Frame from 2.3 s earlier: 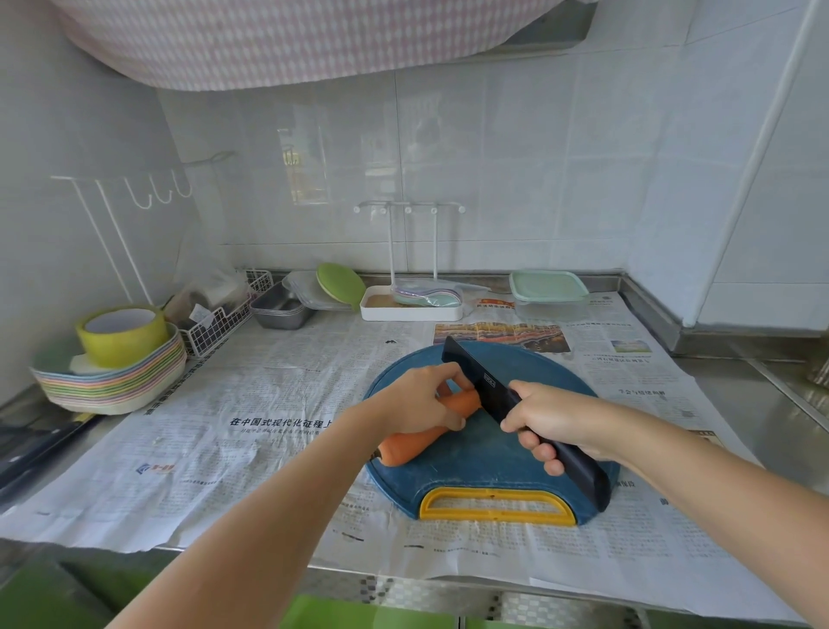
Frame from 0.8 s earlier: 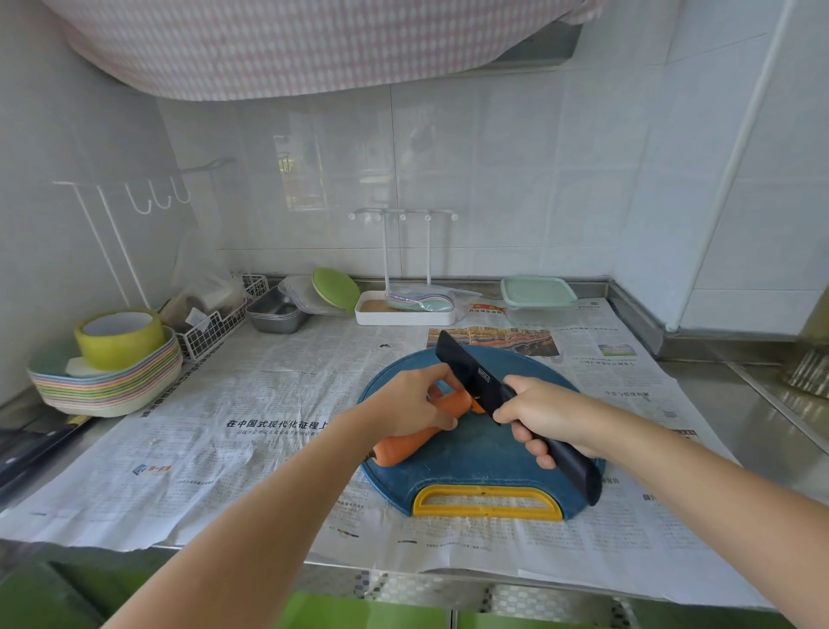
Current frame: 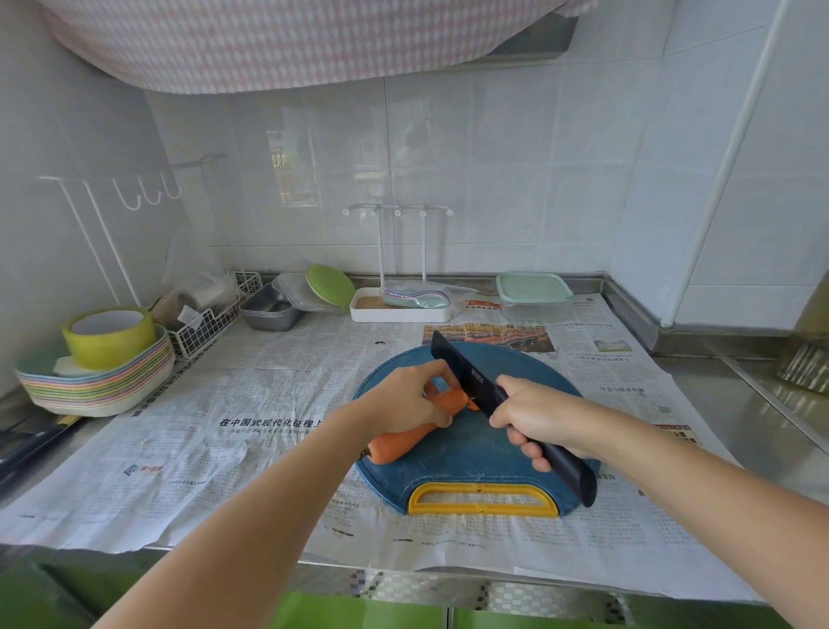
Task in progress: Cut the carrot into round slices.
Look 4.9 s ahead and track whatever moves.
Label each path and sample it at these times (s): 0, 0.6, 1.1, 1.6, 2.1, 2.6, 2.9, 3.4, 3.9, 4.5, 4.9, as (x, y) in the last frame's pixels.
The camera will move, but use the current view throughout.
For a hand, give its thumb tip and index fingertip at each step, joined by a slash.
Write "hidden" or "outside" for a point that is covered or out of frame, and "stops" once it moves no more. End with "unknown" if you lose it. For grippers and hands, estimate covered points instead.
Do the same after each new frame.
black kitchen knife: (495, 401) (491, 419) (493, 402) (497, 399) (498, 398) (496, 402) (494, 404) (489, 410) (486, 411) stops
right hand: (495, 418)/(485, 393) (490, 435)/(488, 388) (487, 412)/(485, 412) (492, 409)/(492, 406) (494, 410)/(492, 408) (491, 415)/(485, 407) (489, 417)/(482, 406) (483, 427)/(474, 408) (480, 427)/(474, 406) (480, 433)/(474, 420) (475, 435)/(480, 422)

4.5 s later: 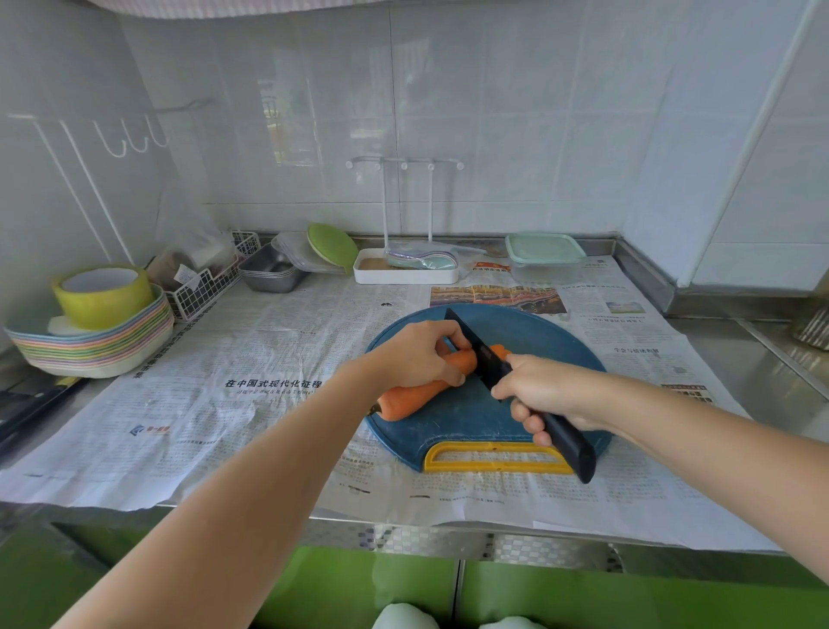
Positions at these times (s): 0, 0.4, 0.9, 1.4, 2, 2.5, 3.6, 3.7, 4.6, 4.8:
black kitchen knife: (499, 376) (497, 373) (527, 367) (521, 368) (521, 363) (522, 353) (514, 359) (515, 358) (503, 370) (502, 369)
right hand: (495, 392)/(488, 379) (490, 394)/(494, 381) (515, 390)/(530, 390) (516, 385)/(525, 396) (514, 373)/(531, 389) (515, 367)/(531, 378) (508, 379)/(523, 388) (509, 380)/(526, 389) (491, 392)/(505, 391) (493, 390)/(505, 390)

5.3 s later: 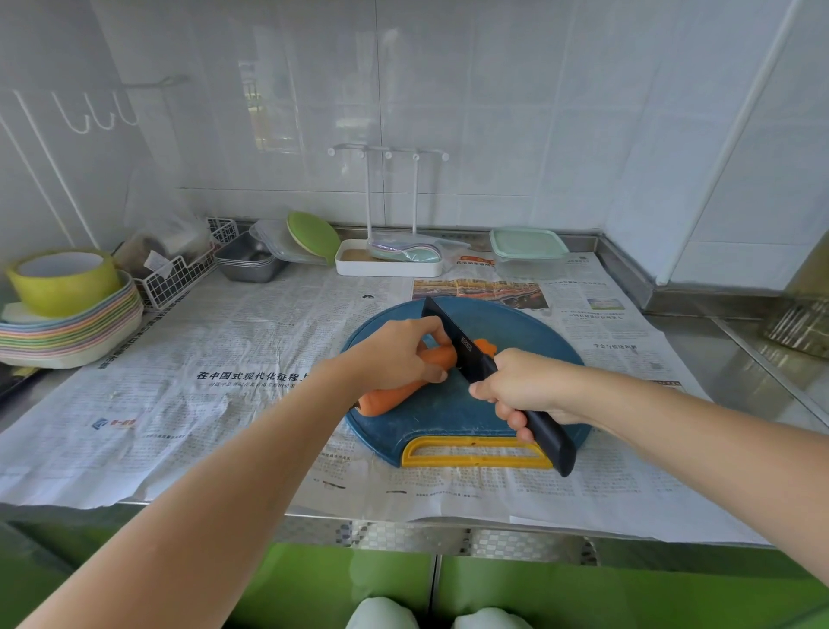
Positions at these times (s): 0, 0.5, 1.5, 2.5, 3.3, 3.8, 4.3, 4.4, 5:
black kitchen knife: (481, 368) (476, 372) (497, 361) (492, 365) (477, 379) (485, 378) (498, 367) stops
right hand: (471, 391)/(483, 389) (460, 401)/(475, 408) (496, 337)/(506, 389) (488, 342)/(505, 390) (474, 362)/(488, 406) (485, 357)/(493, 405) (494, 340)/(510, 390) stops

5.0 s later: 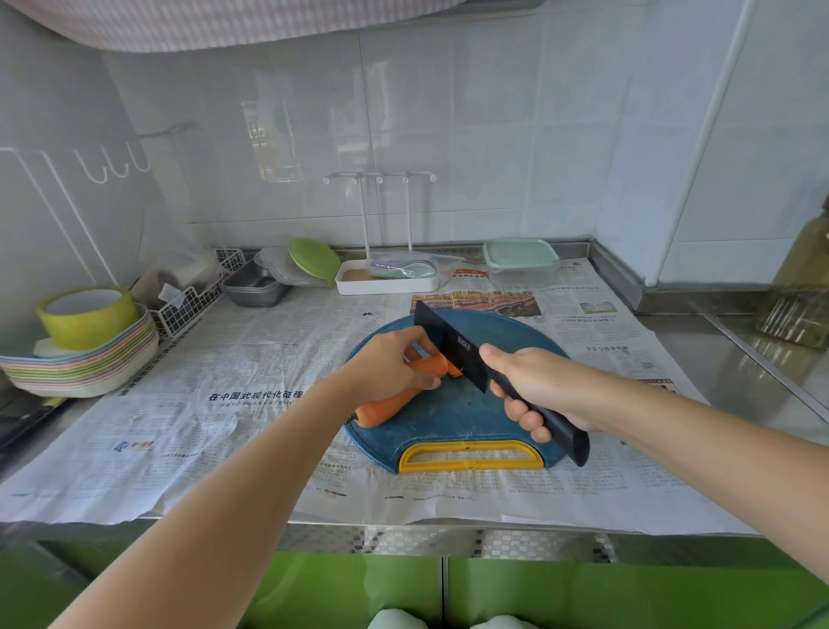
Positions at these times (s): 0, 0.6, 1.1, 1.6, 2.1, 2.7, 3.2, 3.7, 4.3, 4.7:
black kitchen knife: (482, 368) (481, 367) (469, 386) (471, 374) (473, 371) (472, 370) (466, 389) (469, 378) (475, 371) (475, 370)
right hand: (478, 345)/(494, 394) (476, 345)/(495, 388) (467, 370)/(486, 414) (471, 355)/(486, 402) (472, 350)/(490, 397) (470, 349)/(492, 393) (463, 373)/(482, 417) (469, 362)/(486, 410) (472, 349)/(491, 396) (472, 348)/(491, 393)

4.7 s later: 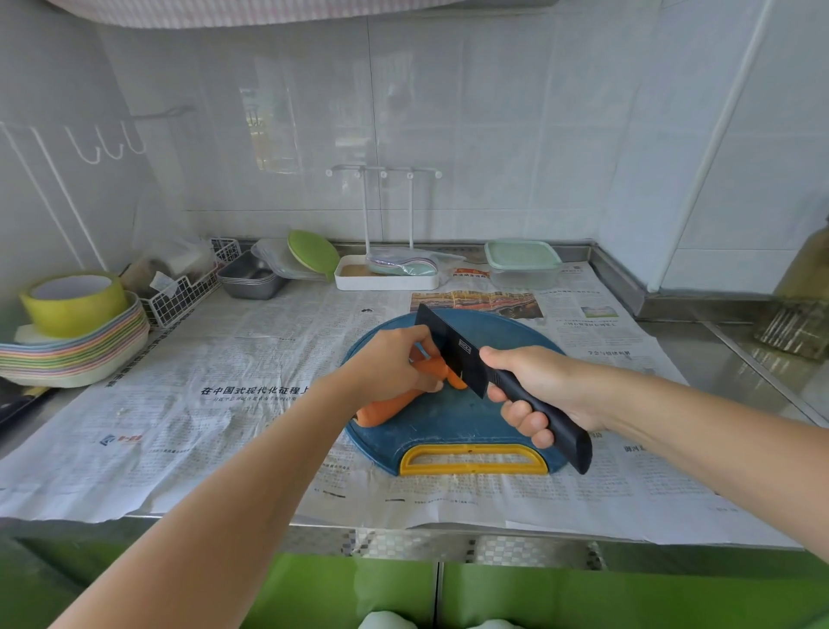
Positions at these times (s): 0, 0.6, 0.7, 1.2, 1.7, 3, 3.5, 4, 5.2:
black kitchen knife: (482, 372) (469, 394) (469, 394) (481, 371) (479, 373) (465, 394) (475, 392) (485, 380) (479, 371)
right hand: (479, 349)/(498, 397) (466, 378)/(483, 425) (465, 379)/(482, 426) (477, 347)/(493, 398) (474, 349)/(492, 399) (464, 375)/(479, 420) (474, 372)/(485, 422) (485, 356)/(501, 409) (475, 348)/(494, 394)

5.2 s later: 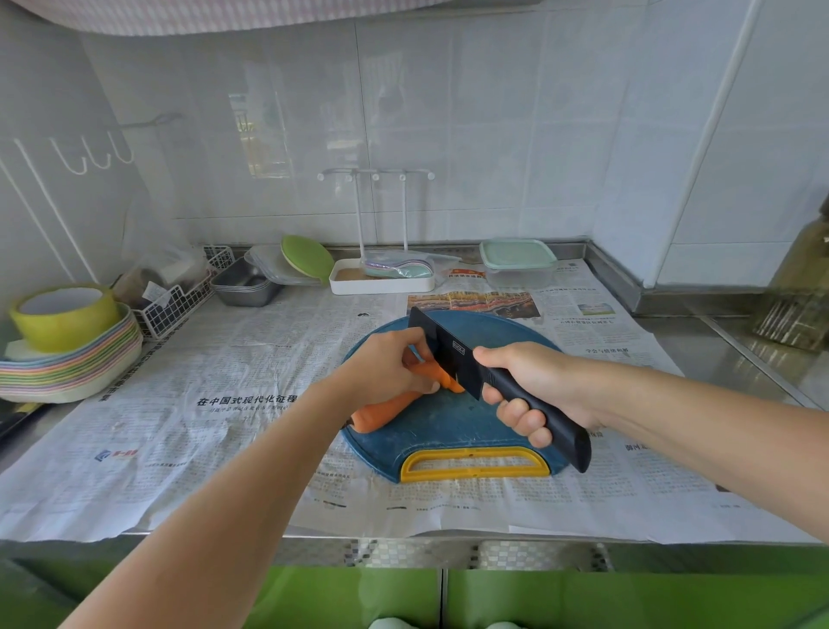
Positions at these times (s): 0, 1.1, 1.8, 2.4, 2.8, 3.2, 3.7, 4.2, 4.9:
black kitchen knife: (477, 374) (463, 381) (460, 383) (455, 390) (466, 382) (471, 374) (469, 374) (466, 404) (469, 376)
right hand: (472, 350)/(493, 396) (459, 361)/(476, 406) (454, 365)/(469, 407) (451, 372)/(461, 418) (464, 360)/(479, 408) (467, 349)/(484, 400) (468, 350)/(486, 400) (462, 387)/(479, 437) (465, 351)/(485, 402)

